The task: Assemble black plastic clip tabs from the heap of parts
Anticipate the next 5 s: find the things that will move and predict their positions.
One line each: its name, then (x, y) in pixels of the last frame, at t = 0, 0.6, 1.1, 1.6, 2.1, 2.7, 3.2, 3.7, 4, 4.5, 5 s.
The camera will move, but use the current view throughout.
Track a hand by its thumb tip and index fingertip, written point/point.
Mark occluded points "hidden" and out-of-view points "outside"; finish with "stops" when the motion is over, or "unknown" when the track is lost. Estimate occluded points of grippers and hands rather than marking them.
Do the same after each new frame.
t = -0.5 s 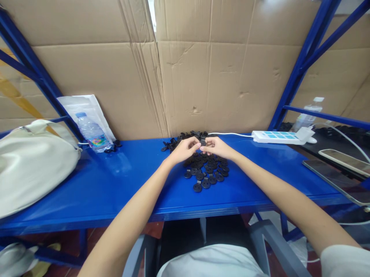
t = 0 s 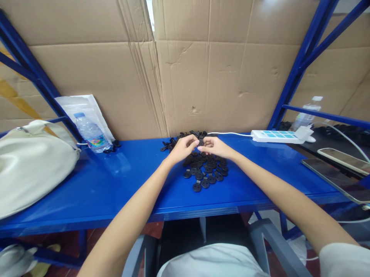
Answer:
right hand: (197, 151)/(203, 149) (198, 152)/(203, 149) (199, 150)/(204, 147) (202, 144)/(204, 145) (201, 143)/(203, 143) (199, 148)/(202, 147) (198, 152)/(202, 154) (200, 146)/(205, 147) (201, 144)/(203, 149) (201, 143)/(204, 147) (199, 149)/(203, 153)

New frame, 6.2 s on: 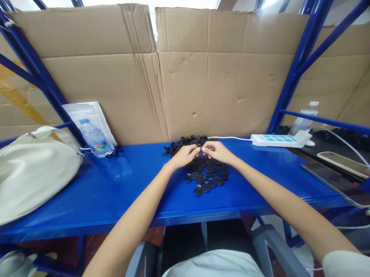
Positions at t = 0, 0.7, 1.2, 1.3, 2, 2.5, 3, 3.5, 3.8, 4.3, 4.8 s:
black plastic clip tab: (201, 151) (200, 152) (201, 150) (200, 150) (202, 147) (218, 150) hidden hidden hidden hidden hidden
black plastic clip tab: hidden hidden hidden hidden hidden hidden (182, 149) (183, 144) (189, 146) (194, 148) (194, 147)
left hand: (201, 149)/(198, 156) (201, 148)/(198, 155) (204, 152)/(197, 158) (206, 154)/(196, 159) (202, 150)/(198, 157) (195, 150)/(193, 153) (183, 151)/(189, 149) (191, 143)/(191, 143) (198, 145)/(194, 149) (201, 149)/(198, 152) (201, 149)/(200, 145)
right hand: (201, 150)/(203, 153) (199, 151)/(203, 157) (201, 148)/(204, 157) (201, 148)/(204, 158) (202, 144)/(201, 147) (214, 148)/(215, 149) (212, 153)/(212, 154) (210, 144)/(208, 147) (202, 142)/(200, 150) (200, 145)/(202, 152) (201, 147)/(202, 150)

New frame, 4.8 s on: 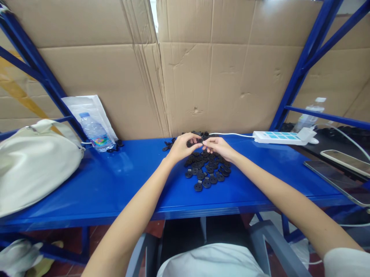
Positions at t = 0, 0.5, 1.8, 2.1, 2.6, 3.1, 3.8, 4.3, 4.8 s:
black plastic clip tab: (195, 142) (199, 143) (203, 145) stops
left hand: (202, 145)/(201, 140) (199, 140)/(195, 147) (203, 142)/(198, 152) (204, 143)/(200, 154) (204, 144)/(199, 155) (205, 145)/(200, 156) (205, 145)/(199, 156) stops
right hand: (202, 143)/(202, 146) (201, 145)/(202, 147) (199, 150)/(199, 154) (199, 151)/(200, 154) (199, 152)/(200, 155) (200, 153)/(201, 156) (201, 153)/(201, 157) (201, 153)/(201, 158) (203, 145)/(203, 148)

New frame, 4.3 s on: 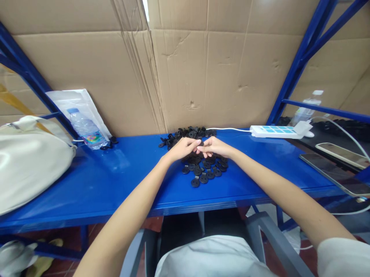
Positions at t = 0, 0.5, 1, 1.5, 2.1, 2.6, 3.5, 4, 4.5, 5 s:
left hand: (202, 141)/(195, 153) (200, 139)/(194, 151) (199, 139)/(194, 148) (199, 139)/(195, 148) (199, 144)/(195, 149) (198, 144)/(194, 150) (200, 142)/(198, 149) (198, 140)/(194, 146) (198, 140)/(196, 142) (197, 141)/(196, 142)
right hand: (197, 149)/(197, 154) (199, 141)/(199, 144) (199, 143)/(199, 144) (199, 144)/(200, 145) (199, 144)/(201, 147) (199, 144)/(200, 148) (198, 141)/(203, 145) (199, 144)/(201, 147) (199, 145)/(202, 145) (202, 141)/(202, 141)

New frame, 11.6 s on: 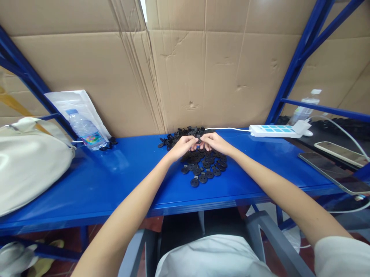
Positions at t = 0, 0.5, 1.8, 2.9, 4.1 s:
right hand: (200, 138)/(200, 146) (200, 138)/(201, 145) (201, 140)/(202, 144) (201, 141)/(202, 142) (197, 149)/(198, 150)

